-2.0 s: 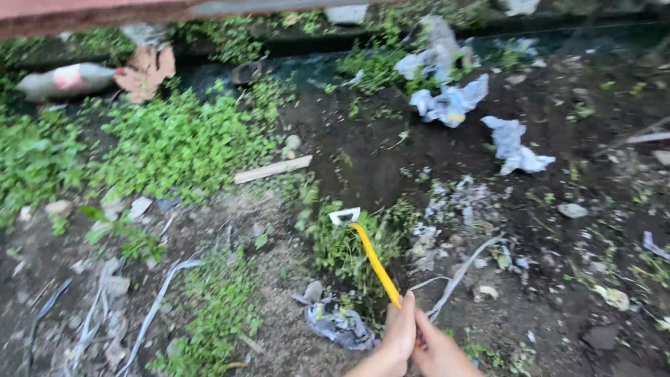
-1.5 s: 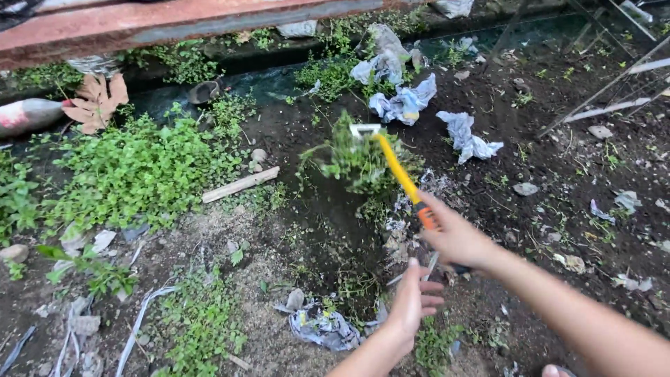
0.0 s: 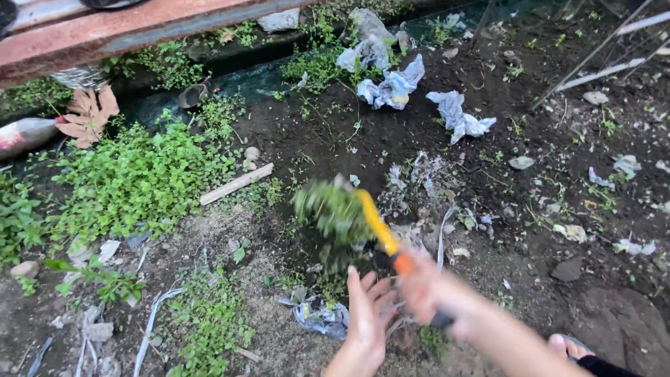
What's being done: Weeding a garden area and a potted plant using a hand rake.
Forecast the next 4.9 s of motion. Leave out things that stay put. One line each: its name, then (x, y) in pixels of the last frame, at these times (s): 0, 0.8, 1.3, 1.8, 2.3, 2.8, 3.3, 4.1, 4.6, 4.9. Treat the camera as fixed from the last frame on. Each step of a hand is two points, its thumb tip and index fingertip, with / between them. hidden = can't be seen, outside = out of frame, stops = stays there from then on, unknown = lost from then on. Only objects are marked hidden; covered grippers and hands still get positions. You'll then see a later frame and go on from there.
hand rake with yellow shaft and orange grip: (381, 230) (542, 83) (371, 130) (352, 222) (486, 117) outside outside outside outside outside
clump of uprooted green weeds: (331, 215) (490, 60) (336, 120) (318, 209) (412, 108) outside outside outside outside outside
left hand: (350, 273)/(376, 276) (360, 269)/(380, 271) (350, 270)/(370, 273) (331, 271)/(350, 275) (419, 230)/(433, 252) outside outside outside outside outside
right hand: (405, 281)/(400, 247) (539, 149)/(551, 98) (384, 176)/(380, 143) (369, 259)/(367, 229) (537, 127)/(537, 137) outside outside outside outside outside

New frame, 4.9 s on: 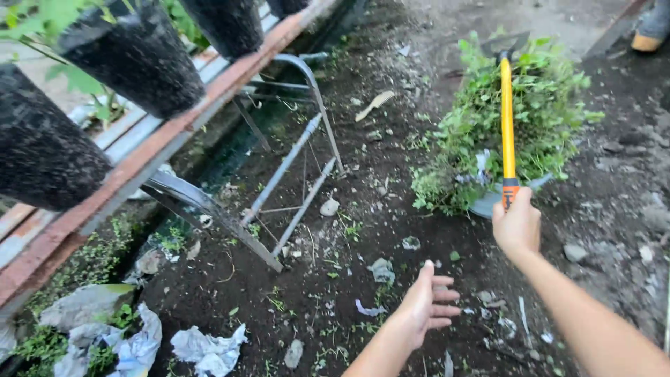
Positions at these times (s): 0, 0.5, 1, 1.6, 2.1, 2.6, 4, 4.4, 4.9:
hand rake with yellow shaft and orange grip: (508, 136) (517, 135) (525, 122) (527, 127) (535, 136) (543, 143) (534, 160) (528, 143) (554, 136)
clump of uprooted green weeds: (513, 94) (512, 96) (504, 69) (503, 88) (505, 118) (508, 130) (490, 143) (487, 145) (483, 145)
left hand: (429, 264)/(453, 283) (432, 258)/(455, 277) (429, 261)/(451, 280) (443, 262)/(456, 271) (463, 191)/(464, 183) (474, 137)/(473, 119) (539, 145)/(527, 116) (532, 155)/(514, 138) (524, 130)/(533, 102)
right hand: (501, 203)/(519, 198) (503, 206)/(518, 198) (514, 200)/(530, 193) (519, 208)/(534, 199) (531, 212)/(543, 203) (538, 223)/(552, 213) (527, 232)/(539, 224) (524, 213)/(533, 207) (542, 215)/(552, 210)

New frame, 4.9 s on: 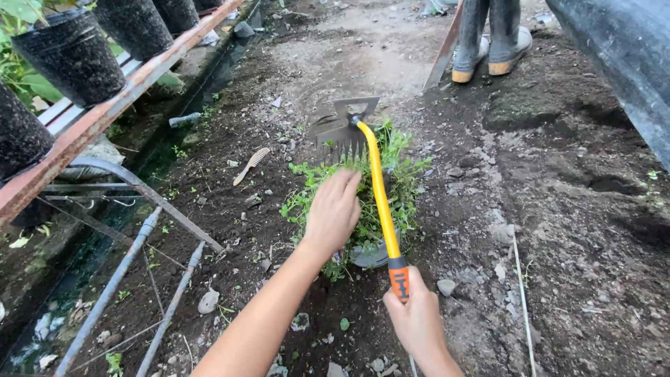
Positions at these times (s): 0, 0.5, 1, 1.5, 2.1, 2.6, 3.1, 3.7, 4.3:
hand rake with yellow shaft and orange grip: (383, 204) (372, 211) (380, 190) (370, 190) (252, 286) outside outside outside (100, 371)
left hand: (357, 202)/(356, 174) (363, 175)/(381, 149) (363, 214)/(365, 194) (311, 170)/(331, 175) (211, 284)/(250, 283) outside outside outside outside
right hand: (391, 292)/(399, 283) (385, 304)/(393, 289) (390, 280)/(398, 270) (379, 278)/(387, 268) (274, 364)/(279, 352) outside outside (129, 369)/(136, 366) (49, 318)/(61, 308)

